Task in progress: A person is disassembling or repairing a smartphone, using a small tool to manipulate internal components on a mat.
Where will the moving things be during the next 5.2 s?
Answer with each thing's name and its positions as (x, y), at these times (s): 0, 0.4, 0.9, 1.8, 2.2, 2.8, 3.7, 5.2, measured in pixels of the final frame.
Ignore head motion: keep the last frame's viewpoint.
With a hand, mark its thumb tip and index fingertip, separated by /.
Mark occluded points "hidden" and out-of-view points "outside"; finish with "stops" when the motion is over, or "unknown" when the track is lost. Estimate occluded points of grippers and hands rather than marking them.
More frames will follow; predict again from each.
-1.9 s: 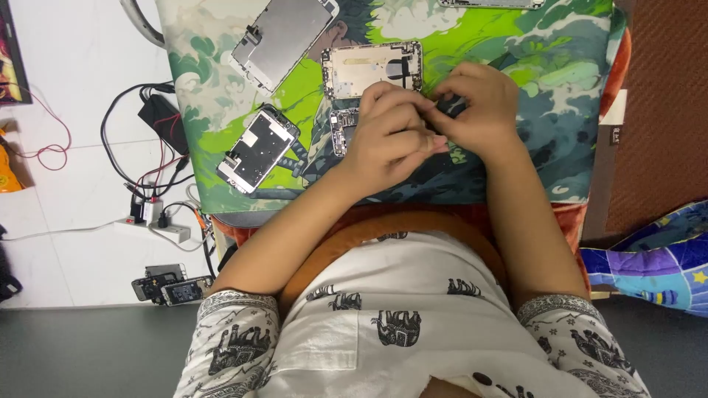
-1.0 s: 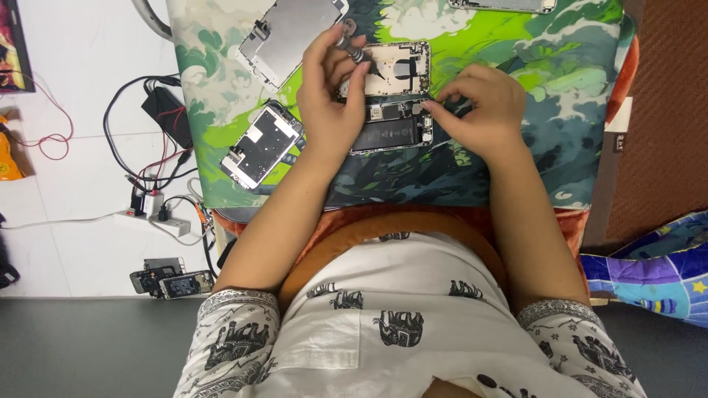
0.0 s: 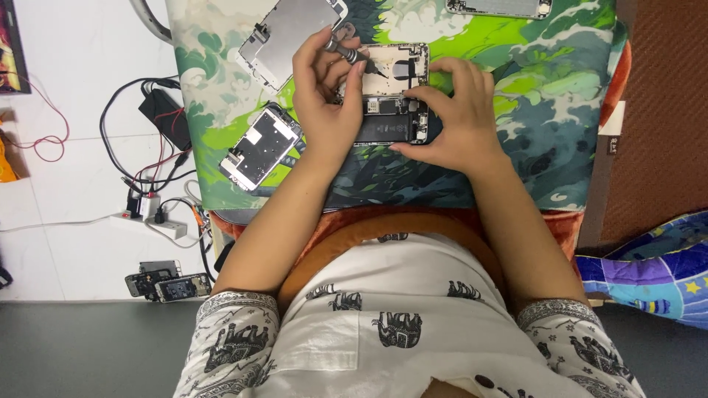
small grey precision screwdriver: (352, 55) (379, 74) (393, 87) (403, 91) (398, 91) (411, 109) (415, 118) (340, 51)
left hand: (361, 68)/(329, 32) (390, 91)/(366, 52) (398, 100)/(385, 65) (406, 111)/(406, 74) (403, 108)/(393, 67) (412, 129)/(413, 90) (417, 134)/(425, 101) (350, 67)/(316, 23)
right hand: (396, 145)/(409, 94) (406, 109)/(412, 92) (413, 108)/(417, 103) (413, 116)/(420, 108) (453, 76)/(450, 76) (477, 104)/(478, 107) (431, 108)/(440, 101) (428, 104)/(436, 104)

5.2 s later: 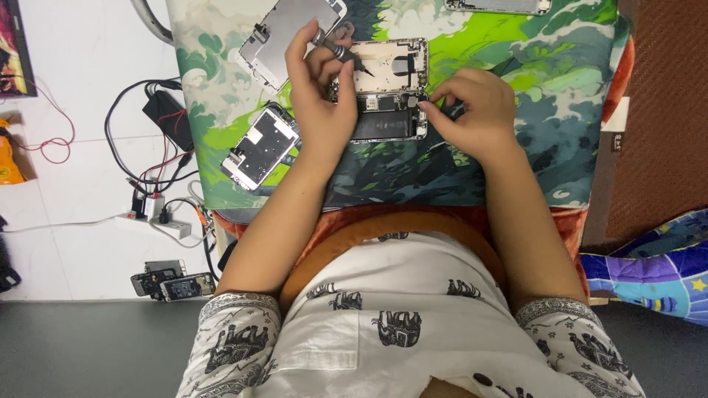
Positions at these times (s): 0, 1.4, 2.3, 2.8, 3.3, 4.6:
small grey precision screwdriver: (340, 52) (352, 51) (394, 85) (396, 90) (392, 88) hidden
left hand: (350, 68)/(315, 25) (364, 66)/(329, 27) (402, 101)/(386, 66) (404, 101)/(397, 69) (399, 103)/(387, 68) (418, 109)/(426, 106)
right hand: (429, 104)/(436, 104) (431, 95)/(434, 90) (417, 108)/(421, 101) (423, 106)/(421, 103) (417, 117)/(419, 90) (430, 99)/(437, 99)

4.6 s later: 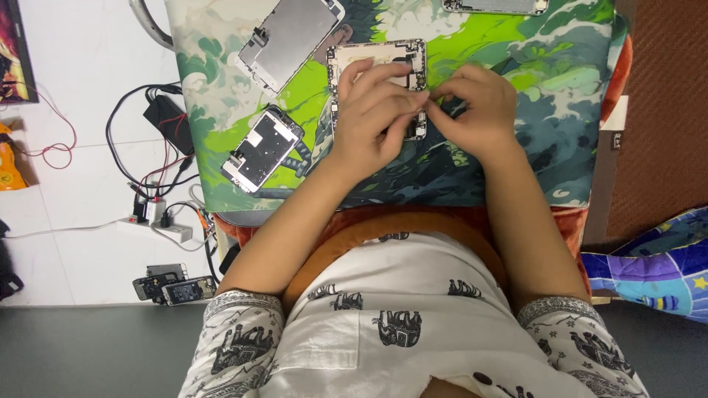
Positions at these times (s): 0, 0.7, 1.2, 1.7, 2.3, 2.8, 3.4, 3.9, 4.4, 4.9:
small grey precision screwdriver: hidden hidden hidden (367, 36) (367, 48) (393, 89) (383, 81) (376, 72) (381, 73) hidden
left hand: (415, 109)/(423, 106) (415, 107)/(421, 109) (409, 104)/(413, 61) (376, 51)/(355, 5) (386, 66)/(346, 12) (400, 108)/(389, 69) (391, 98)/(379, 57) (383, 90)/(371, 49) (387, 90)/(379, 49) (413, 94)/(401, 93)
right hand: (428, 99)/(435, 99) (426, 104)/(435, 99) (426, 106)/(435, 102) (422, 103)/(434, 101) (419, 102)/(424, 85) (413, 116)/(415, 109) (422, 113)/(422, 93) (426, 99)/(432, 94) stops

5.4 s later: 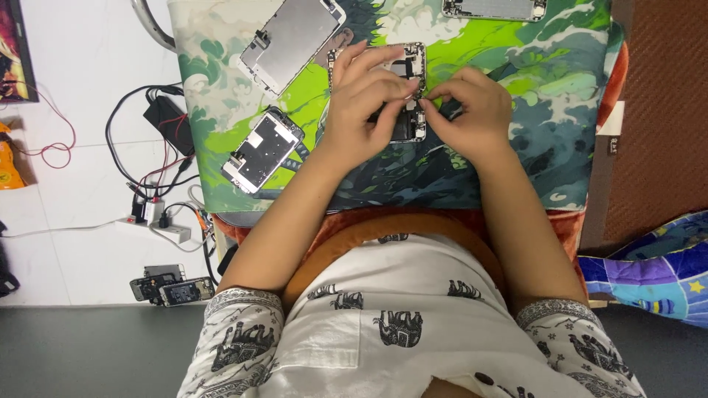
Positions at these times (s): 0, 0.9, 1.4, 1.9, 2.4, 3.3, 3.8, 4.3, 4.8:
small grey precision screwdriver: hidden (340, 43) (358, 54) (362, 59) (393, 84) (379, 76) (342, 59) (351, 80) (354, 80)
left hand: (408, 96)/(412, 97) (351, 57)/(320, 19) (369, 69)/(347, 31) (372, 73)/(353, 34) (400, 99)/(390, 63) (391, 88)/(366, 48) (352, 71)/(311, 32) (363, 90)/(342, 58) (366, 92)/(349, 58)
right hand: (425, 102)/(432, 99) (426, 99)/(432, 97) (427, 99)/(434, 97) (427, 100)/(430, 95) (413, 110)/(415, 101) (424, 111)/(421, 83) (436, 89)/(437, 89) (428, 99)/(434, 96) (426, 106)/(434, 100)

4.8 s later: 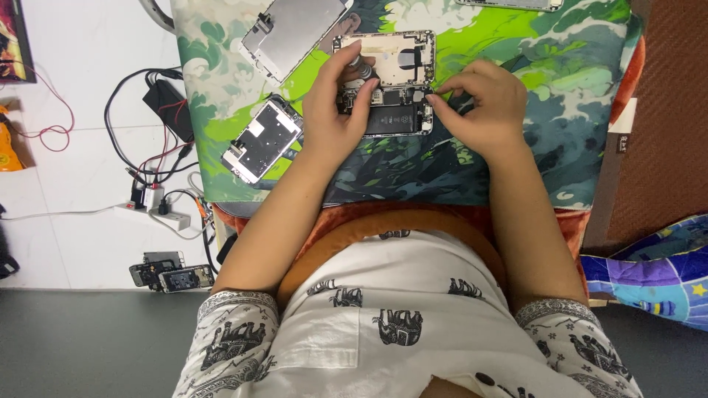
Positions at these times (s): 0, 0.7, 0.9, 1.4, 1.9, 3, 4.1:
small grey precision screwdriver: (362, 70) hidden hidden hidden hidden (340, 39) (377, 49)
left hand: (373, 83)/(357, 46) (391, 88)/(403, 80) (406, 87)/(389, 90) (404, 92)/(389, 70) (395, 90)/(390, 67) (356, 56)/(315, 10) (387, 64)/(366, 21)

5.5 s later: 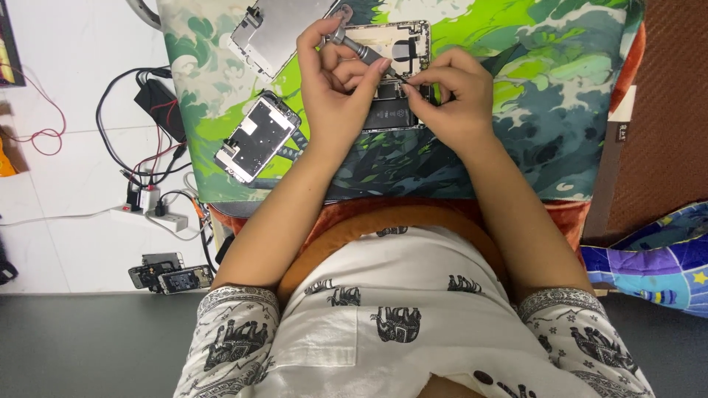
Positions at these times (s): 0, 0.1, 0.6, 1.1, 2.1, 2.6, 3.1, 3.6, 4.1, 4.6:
small grey precision screwdriver: (364, 52) (364, 52) (362, 50) (410, 85) (408, 85) (398, 73) (406, 77) (414, 90) hidden hidden
left hand: (382, 68)/(335, 25) (383, 68)/(336, 23) (379, 67)/(333, 22) (416, 103)/(415, 66) (415, 104)/(410, 64) (408, 94)/(394, 49) (412, 100)/(404, 57) (443, 119)/(436, 105) (451, 120)/(442, 115) (444, 102)/(432, 103)
right hand: (408, 89)/(413, 85) (408, 91)/(413, 84) (426, 90)/(431, 75) (433, 89)/(441, 83) (432, 90)/(439, 85) (419, 116)/(430, 99) (419, 116)/(431, 100) (429, 119)/(435, 95) (437, 116)/(441, 95) (427, 112)/(437, 94)

